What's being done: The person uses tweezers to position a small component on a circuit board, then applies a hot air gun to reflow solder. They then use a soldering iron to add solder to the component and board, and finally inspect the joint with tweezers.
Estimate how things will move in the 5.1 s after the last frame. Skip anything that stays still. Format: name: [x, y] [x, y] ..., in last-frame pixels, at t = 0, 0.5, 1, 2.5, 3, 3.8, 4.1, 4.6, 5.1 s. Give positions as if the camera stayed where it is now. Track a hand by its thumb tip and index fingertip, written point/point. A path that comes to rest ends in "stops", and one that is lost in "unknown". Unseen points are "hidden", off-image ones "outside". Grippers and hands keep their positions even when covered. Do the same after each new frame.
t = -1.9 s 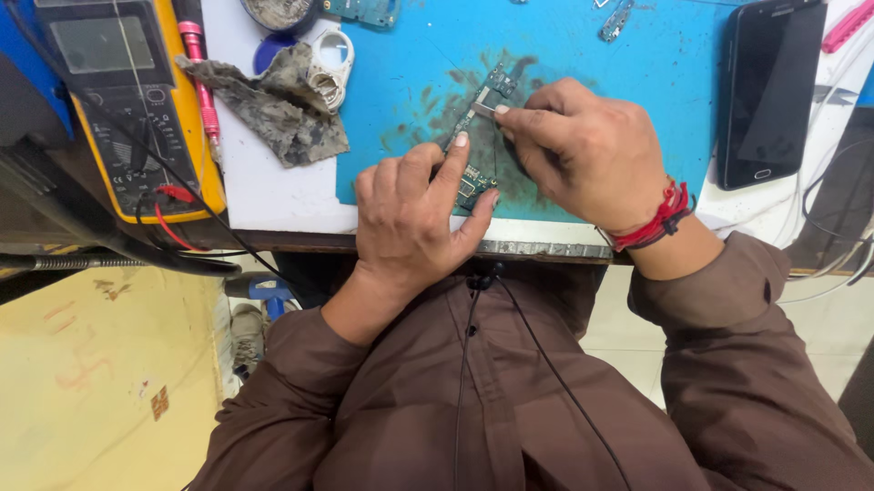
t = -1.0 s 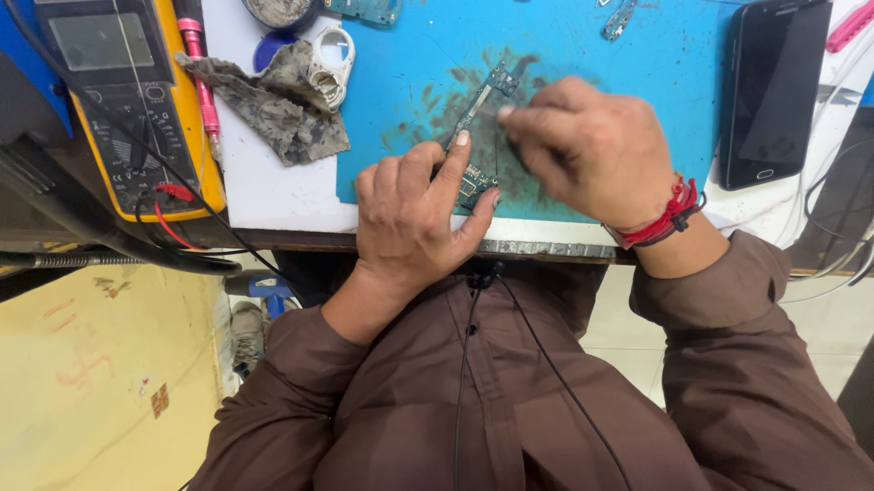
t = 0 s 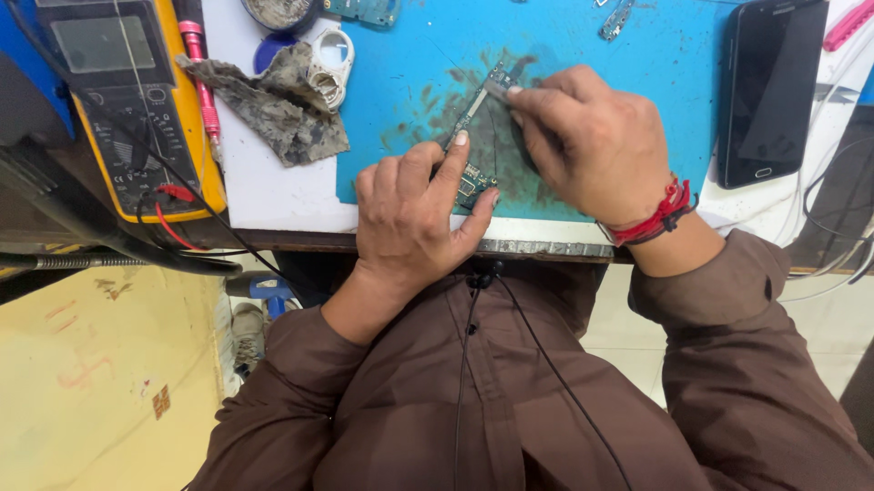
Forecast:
metal tweezers: [503, 93] [524, 96] [477, 182] [585, 124] [584, 125] [574, 134] [575, 134] [568, 141] [562, 143]
left hand: [488, 192]/[462, 136] [495, 196]/[466, 137] [473, 192]/[463, 179] [480, 168]/[463, 128] stops
right hand: [519, 116]/[517, 99] [525, 109]/[527, 85] [495, 190]/[497, 171] [514, 111]/[526, 91] [511, 109]/[526, 92] [507, 122]/[519, 106] [507, 120]/[520, 104] [502, 130]/[515, 115] [493, 135]/[504, 115]

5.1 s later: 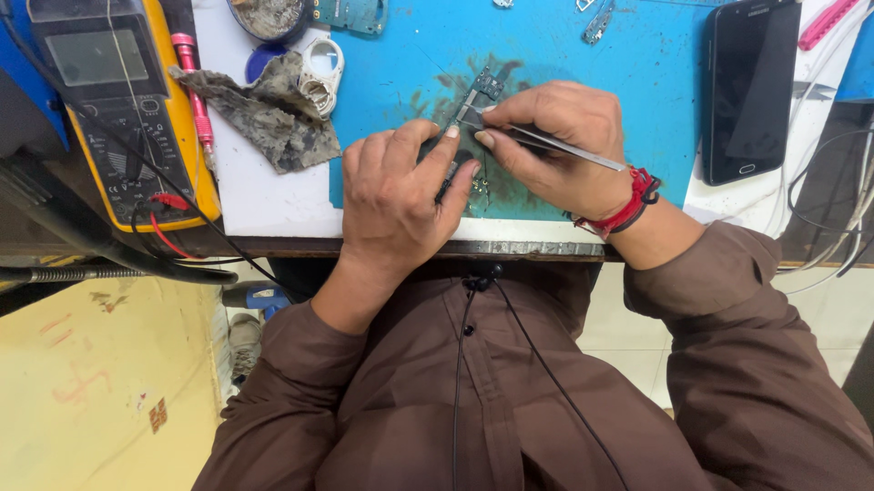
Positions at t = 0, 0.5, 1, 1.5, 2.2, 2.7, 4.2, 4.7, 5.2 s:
green phone circuit board: [455, 123] [455, 123] [455, 123] [455, 123] [456, 123] [454, 124] [447, 91] [461, 96] [459, 92]
metal tweezers: [549, 142] [549, 147] [546, 149] [547, 149] [547, 147] [552, 149] [546, 123] [545, 132] [560, 121]
right hand: [483, 137]/[492, 117] [486, 139]/[495, 122] [485, 139]/[492, 123] [485, 138]/[492, 123] [485, 137]/[491, 123] [493, 136]/[499, 122] [501, 110]/[510, 78] [506, 124]/[493, 90] [512, 114]/[510, 91]

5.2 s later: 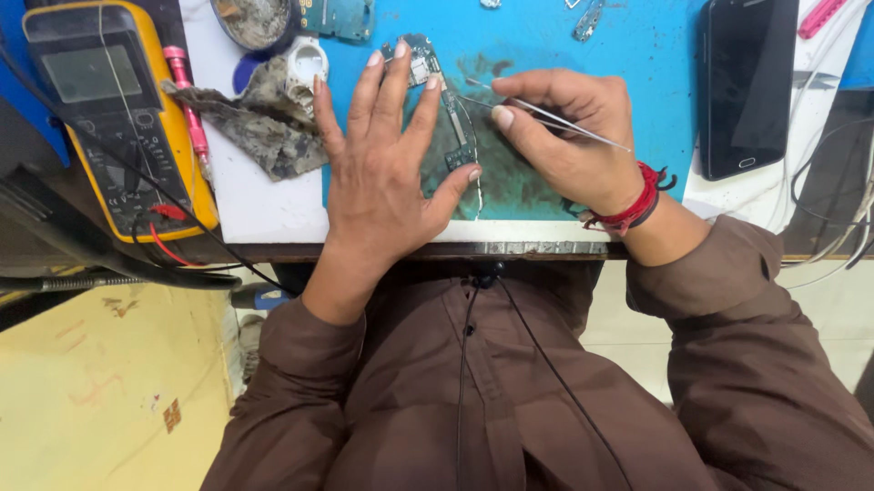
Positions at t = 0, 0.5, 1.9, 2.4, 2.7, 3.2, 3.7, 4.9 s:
green phone circuit board: [445, 93] [443, 93] [444, 94] [442, 93] [439, 90] [438, 83] [437, 81] [410, 86]
metal tweezers: [550, 119] [558, 119] [559, 127] [564, 130] [563, 121] [581, 100] [489, 114] [507, 161]
black and yellow hot air gun: [33, 205] [33, 205] [33, 205] [33, 205] [33, 205] [33, 205] [0, 209] [514, 104]
left hand: [476, 173]/[434, 83] [472, 170]/[433, 85] [472, 167]/[434, 85] [469, 167]/[431, 84] [480, 171]/[432, 105] [346, 233]/[333, 238] [55, 217]/[12, 204] [492, 328]/[481, 311]
right hand: [500, 113]/[499, 89] [500, 117]/[500, 100] [503, 131]/[498, 122] [504, 140]/[502, 132] [499, 124]/[510, 109] [524, 96]/[516, 79] [454, 129]/[455, 88] [484, 151]/[476, 146]

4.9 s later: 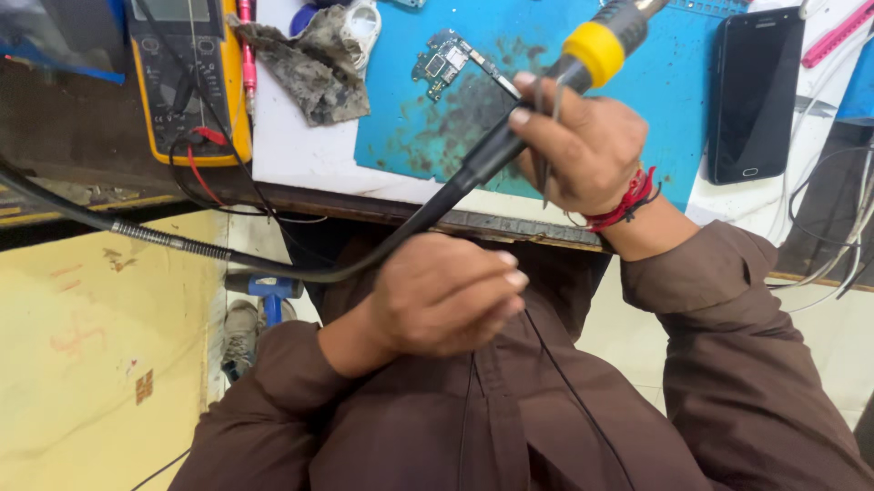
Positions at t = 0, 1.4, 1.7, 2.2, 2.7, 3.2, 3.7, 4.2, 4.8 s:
green phone circuit board: [471, 57] [490, 65] [493, 55] [487, 66] [476, 78] stops
metal tweezers: [546, 136] [577, 101] [569, 100] [582, 89] [617, 66] [754, 297] [695, 189] [657, 121] [626, 105]
black and yellow hot air gun: [560, 85] hidden [437, 51] outside outside [421, 7] stops
right hand: [524, 128]/[523, 115] [532, 109]/[550, 67] [529, 100]/[541, 71] [547, 68]/[554, 50] [578, 57]/[590, 23] [586, 229]/[595, 230] [541, 287]/[567, 250] [602, 106]/[611, 71] [571, 98]/[588, 70]

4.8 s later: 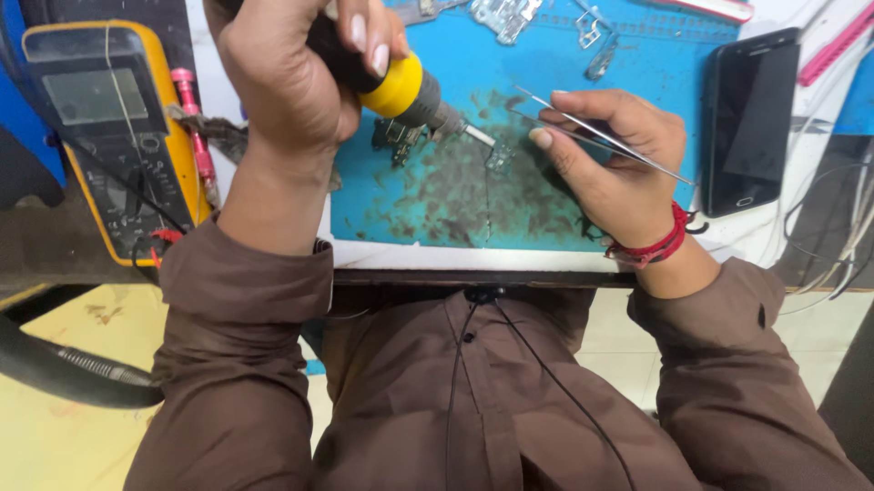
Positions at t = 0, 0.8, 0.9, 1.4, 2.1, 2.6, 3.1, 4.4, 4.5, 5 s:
metal tweezers: [601, 139] [590, 158] [590, 157] [593, 157] [587, 164] stops
black and yellow hot air gun: [366, 68] [369, 68] [369, 69] [378, 76] [387, 79] [396, 80] stops
left hand: outside/[340, 22] outside/[355, 26] outside/[356, 34] outside/[359, 45] [359, 0]/[380, 47] [370, 8]/[401, 40] [381, 11]/[401, 58] stops
right hand: [541, 133]/[557, 102] [535, 148]/[555, 132] [539, 146]/[558, 133] [543, 145]/[563, 140] [534, 151]/[551, 144] [533, 150]/[551, 143] [535, 150]/[551, 144] [533, 155]/[546, 149] stops

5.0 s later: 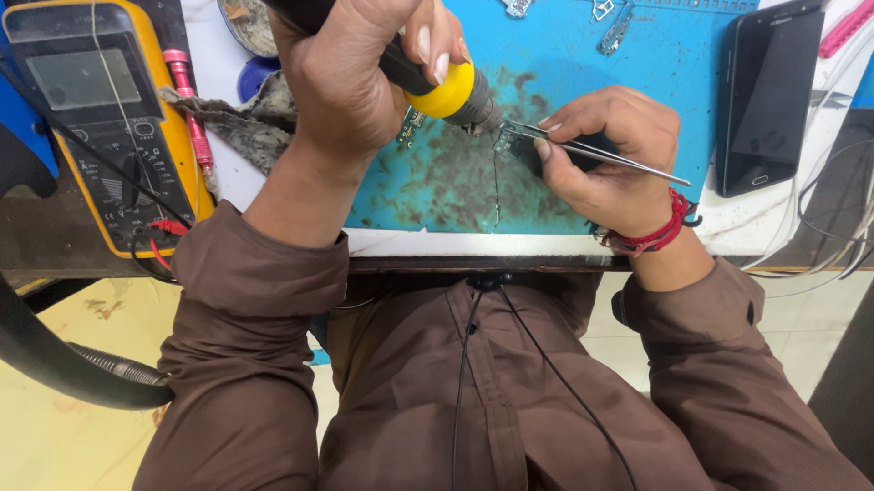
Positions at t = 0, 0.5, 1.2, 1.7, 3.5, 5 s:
metal tweezers: [595, 153] [594, 153] [595, 150] [595, 150] [596, 150] [575, 151]
black and yellow hot air gun: [410, 68] [410, 69] [403, 64] [396, 60] [380, 46] [388, 48]
left hand: outside/[417, 36] outside/[425, 31] outside/[411, 27] outside/[398, 33] outside/[364, 18] outside/[390, 23]
right hand: [543, 140]/[561, 137] [542, 143]/[559, 137] [542, 140]/[559, 136] [543, 141]/[560, 135] [544, 139]/[561, 133] [524, 146]/[539, 125]

